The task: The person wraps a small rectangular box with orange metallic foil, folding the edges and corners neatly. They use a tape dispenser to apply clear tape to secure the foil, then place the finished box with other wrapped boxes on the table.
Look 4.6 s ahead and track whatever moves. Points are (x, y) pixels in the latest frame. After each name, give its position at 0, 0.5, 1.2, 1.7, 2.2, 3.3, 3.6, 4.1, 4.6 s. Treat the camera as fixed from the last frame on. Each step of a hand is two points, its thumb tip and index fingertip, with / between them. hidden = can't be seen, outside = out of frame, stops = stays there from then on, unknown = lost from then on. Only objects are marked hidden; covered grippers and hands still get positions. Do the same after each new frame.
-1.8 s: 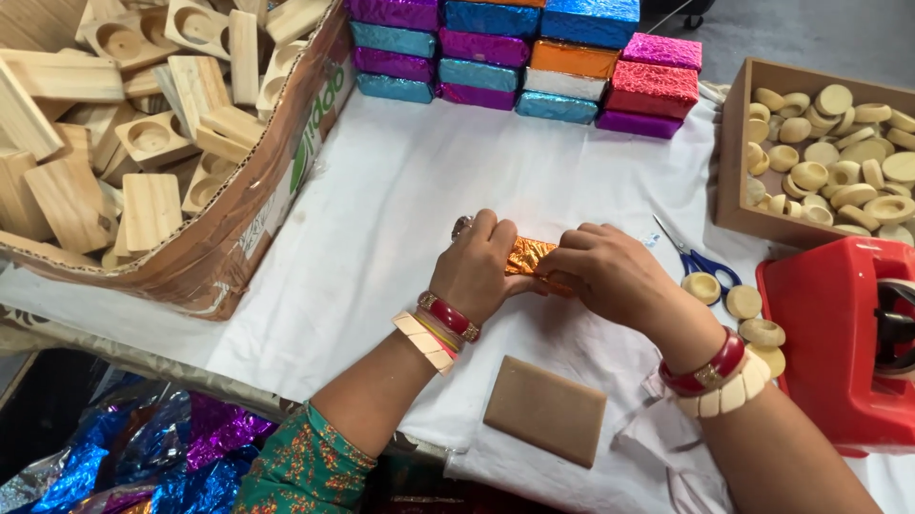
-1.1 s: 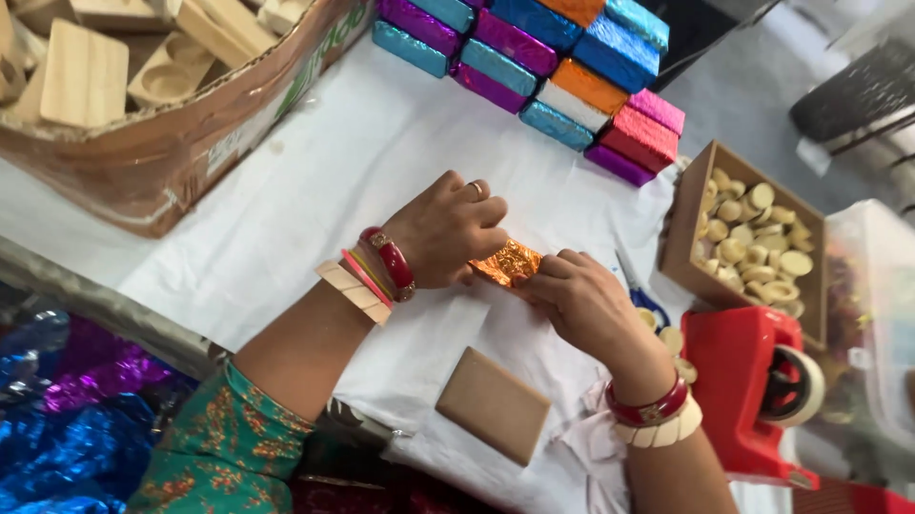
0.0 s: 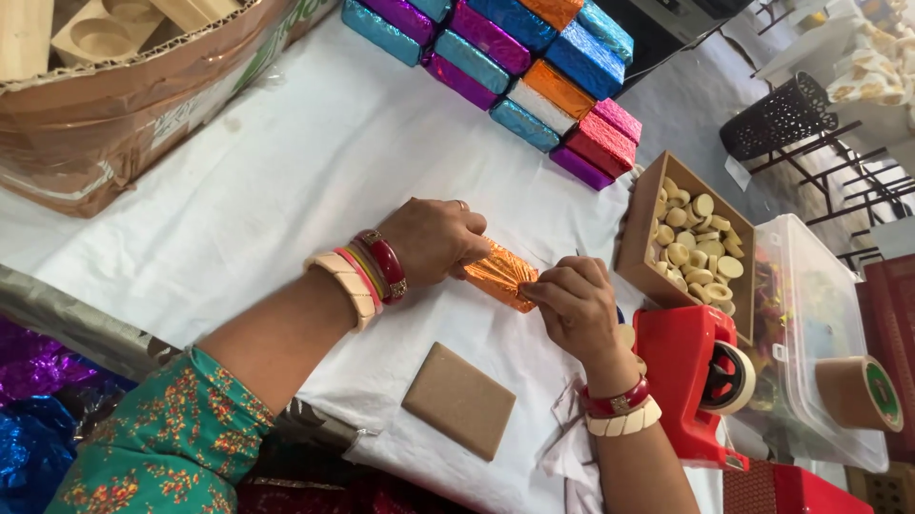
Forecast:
orange foil-wrapped block: (496, 271) (498, 267) (496, 263) (504, 263) (493, 250) (483, 255) (472, 253) (493, 260) (475, 257)
left hand: (465, 272)/(467, 260) (465, 274)/(480, 259) (469, 273)/(484, 256) (476, 271)/(472, 270) (469, 266)/(458, 271) (464, 277)/(478, 223) (436, 269)/(448, 219) (489, 301)/(508, 214) (451, 295)/(438, 191)
right hand: (535, 292)/(526, 286) (568, 264)/(553, 285) (547, 266)/(540, 283) (533, 279)/(543, 257) (500, 288)/(496, 285) (484, 278)/(507, 237) (486, 286)/(506, 243) (481, 286)/(504, 246) (479, 283)/(503, 249)

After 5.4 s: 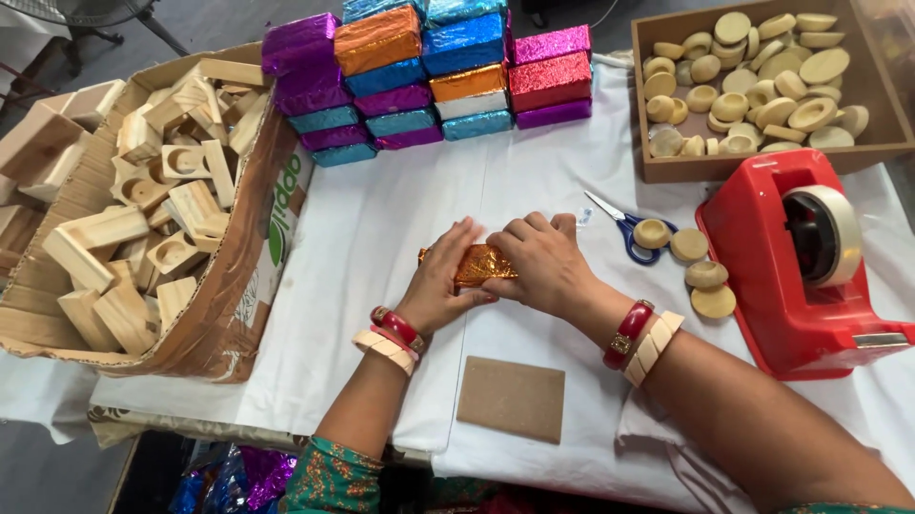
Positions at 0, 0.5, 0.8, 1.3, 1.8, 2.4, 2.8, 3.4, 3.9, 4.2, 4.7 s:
left hand: (497, 304)/(472, 220) (494, 285)/(466, 234) (484, 286)/(467, 240) (486, 292)/(465, 243) (489, 289)/(467, 238) (498, 293)/(470, 235) (488, 278)/(479, 254) (486, 280)/(477, 284) (469, 287)/(451, 268) (476, 287)/(459, 244) (489, 281)/(465, 242)
right hand: (487, 290)/(494, 246) (499, 291)/(494, 213) (486, 319)/(494, 235) (508, 289)/(528, 205) (492, 303)/(486, 243) (515, 244)/(523, 242) (525, 243)/(530, 249) (498, 283)/(484, 253) (499, 278)/(496, 273) (497, 276)/(492, 269) (547, 240)/(552, 229)

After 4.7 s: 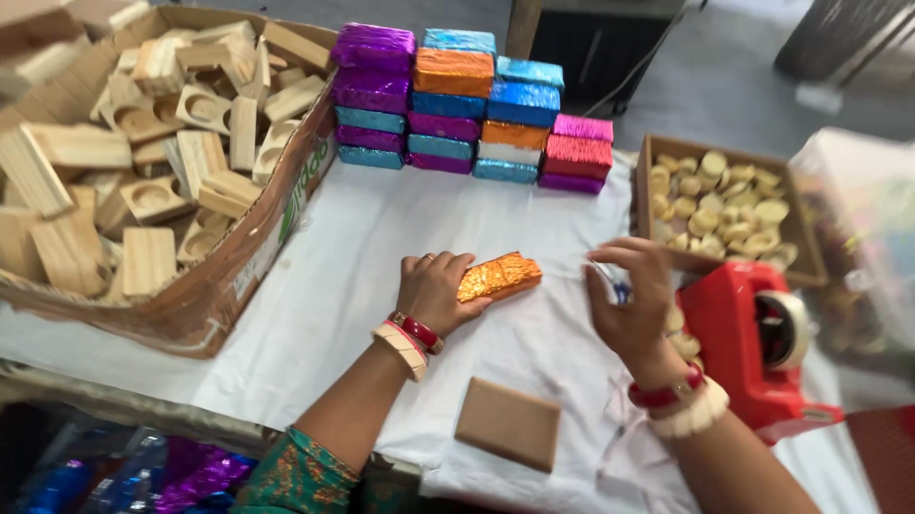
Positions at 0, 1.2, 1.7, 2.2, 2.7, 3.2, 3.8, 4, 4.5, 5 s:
orange foil-wrapped block: (489, 278) (498, 262) (487, 270) (477, 270) (477, 270) (478, 268) (480, 258) (482, 263) stops
strip of clear tape: hidden (844, 387) (851, 355) (832, 402) (820, 422) hidden hidden hidden hidden hidden
left hand: (487, 301)/(471, 260) (495, 287)/(474, 254) (489, 291)/(470, 258) (476, 298)/(454, 260) (476, 295)/(453, 259) (481, 291)/(459, 254) (483, 275)/(461, 249) (483, 280)/(460, 254) (494, 292)/(462, 261) (489, 287)/(453, 259)
right hand: (586, 268)/(596, 259) (873, 382)/(855, 378) (889, 379)/(879, 376) (868, 417)/(890, 402) (833, 427)/(851, 404) (840, 461)/(859, 445) (512, 293)/(523, 247) (506, 288)/(522, 246) (501, 279)/(523, 244) (506, 278)/(496, 264)

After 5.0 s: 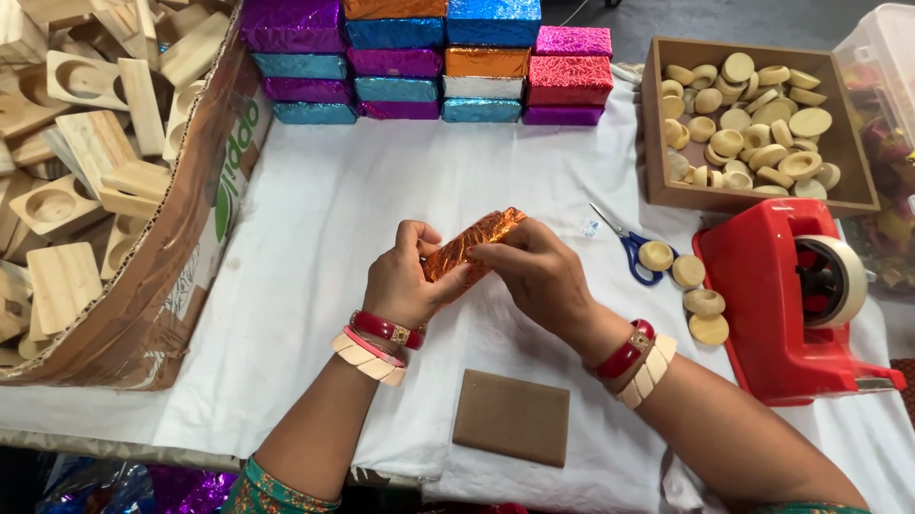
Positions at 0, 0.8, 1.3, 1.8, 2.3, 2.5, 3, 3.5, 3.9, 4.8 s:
orange foil-wrapped block: (465, 248) (489, 241) (503, 280) (487, 273) (481, 277) (478, 275) (489, 287) (489, 278) (490, 281) (482, 288)
left hand: (473, 268)/(431, 238) (499, 286)/(456, 227) (492, 304)/(483, 258) (485, 283)/(469, 248) (496, 297)/(486, 267) (489, 293)/(487, 263) (485, 301)/(479, 299) (516, 321)/(475, 225) (509, 304)/(481, 227) (484, 292)/(460, 224)
right hand: (493, 260)/(478, 246) (510, 250)/(505, 222) (508, 303)/(511, 244) (521, 289)/(512, 242) (504, 290)/(505, 276) (505, 285)/(504, 264) (497, 295)/(503, 287) (534, 261)/(533, 251) (516, 264)/(522, 263) (546, 255)/(542, 235)

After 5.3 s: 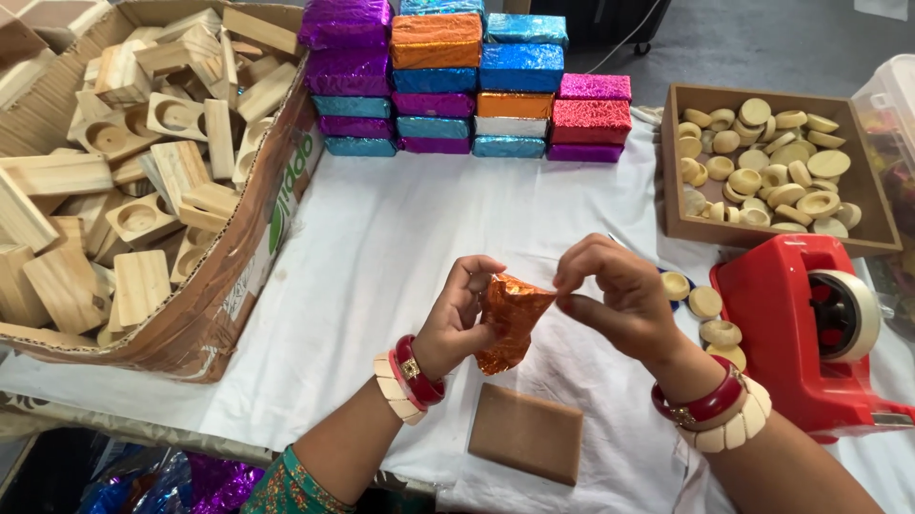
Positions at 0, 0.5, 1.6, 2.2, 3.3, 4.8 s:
orange foil-wrapped block: (509, 320) (508, 351) (507, 319) (504, 317) (500, 321) (492, 336)
left hand: (498, 326)/(502, 266) (478, 355)/(513, 296) (498, 329)/(481, 298) (505, 324)/(498, 296) (506, 316)/(498, 301) (460, 290)/(478, 292)
right hand: (558, 305)/(565, 297) (540, 355)/(512, 359) (530, 323)/(546, 307) (524, 322)/(531, 285) (513, 321)/(525, 304) (507, 335)/(506, 317)

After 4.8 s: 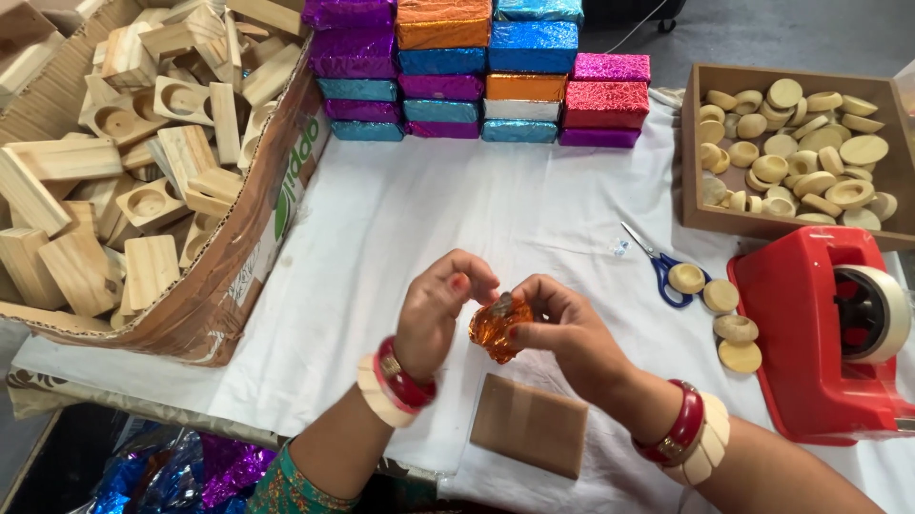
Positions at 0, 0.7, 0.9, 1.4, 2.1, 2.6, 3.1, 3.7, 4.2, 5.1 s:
left hand: (465, 280)/(484, 282) (483, 305)/(508, 290) (492, 307)/(508, 287) (507, 311)/(512, 277) (494, 301)/(510, 289) (492, 322)/(502, 316) (506, 334)/(492, 320) (497, 306)/(489, 305) (488, 319)/(504, 278) (505, 307)/(495, 304)
right hand: (514, 327)/(514, 308) (527, 315)/(527, 300) (526, 316)/(528, 299) (519, 319)/(523, 304) (532, 306)/(529, 305) (536, 318)/(532, 312) (525, 320)/(524, 314) (521, 318)/(518, 311) (520, 315)/(516, 282) (522, 309)/(521, 298)

